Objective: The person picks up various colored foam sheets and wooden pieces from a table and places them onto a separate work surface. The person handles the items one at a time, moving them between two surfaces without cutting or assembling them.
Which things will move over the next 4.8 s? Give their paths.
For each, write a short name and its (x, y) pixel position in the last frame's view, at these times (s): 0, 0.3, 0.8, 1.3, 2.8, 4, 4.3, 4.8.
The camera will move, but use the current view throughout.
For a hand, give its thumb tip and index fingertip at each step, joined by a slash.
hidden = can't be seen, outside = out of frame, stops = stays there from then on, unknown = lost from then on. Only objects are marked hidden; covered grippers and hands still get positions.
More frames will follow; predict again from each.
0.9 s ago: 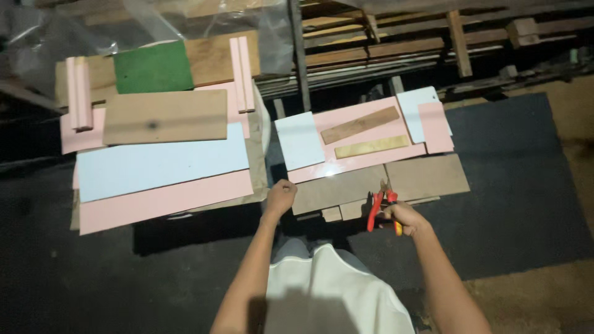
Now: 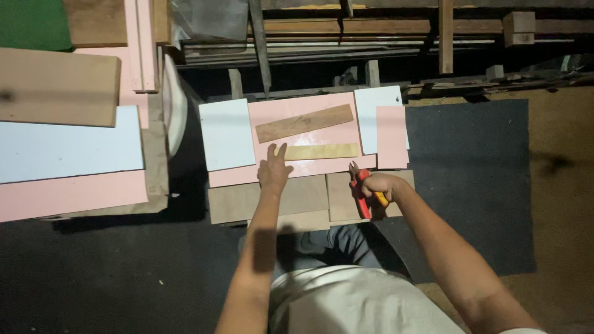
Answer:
red-handled pliers bunched with yellow-handled tool: (362, 186) (358, 177) (367, 141) (374, 159) (215, 204) (311, 166) (294, 151) (294, 155)
pale yellow wooden strip: (317, 151) (318, 149) (338, 137) (331, 152) (125, 153) (89, 152) stops
left hand: (291, 169)/(284, 142) (286, 163)/(286, 143) (315, 175)/(313, 163) (312, 199)/(321, 193) (153, 178)/(165, 173) (240, 165)/(225, 157) (237, 161)/(224, 152) (230, 155)/(228, 154)
right hand: (370, 193)/(356, 189) (368, 188)/(357, 183) (380, 157)/(384, 139) (379, 181)/(362, 157) (217, 225)/(210, 202) (316, 173)/(317, 176) (306, 161)/(308, 164) (307, 168)/(295, 168)

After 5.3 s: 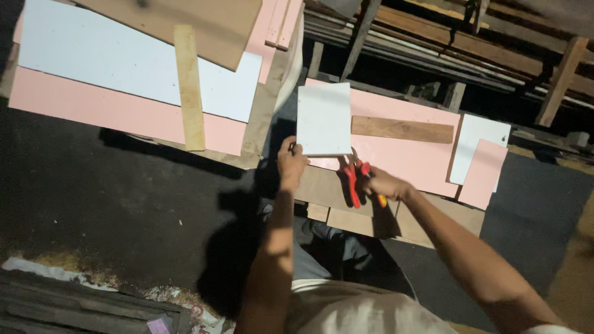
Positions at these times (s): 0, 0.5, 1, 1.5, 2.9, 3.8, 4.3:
red-handled pliers bunched with yellow-handled tool: (359, 177) (370, 181) (341, 201) (242, 152) (300, 188) (392, 188) (390, 176)
small pale blue-white board: (324, 120) (335, 123) (302, 130) (163, 86) (112, 63) stops
brown wooden strip: (402, 130) (402, 130) (402, 130) (402, 130) (402, 130) (386, 125) (384, 141)
left hand: (299, 145)/(298, 138) (308, 149)/(309, 140) (276, 155)/(278, 144) (153, 124)/(154, 115) (211, 119)/(207, 113) (342, 143)/(342, 117) (341, 162)/(336, 142)
right hand: (364, 189)/(350, 171) (377, 195)/(376, 171) (353, 216)/(346, 191) (245, 168)/(246, 149) (294, 209)/(294, 177) (401, 203)/(399, 199) (398, 191)/(391, 186)

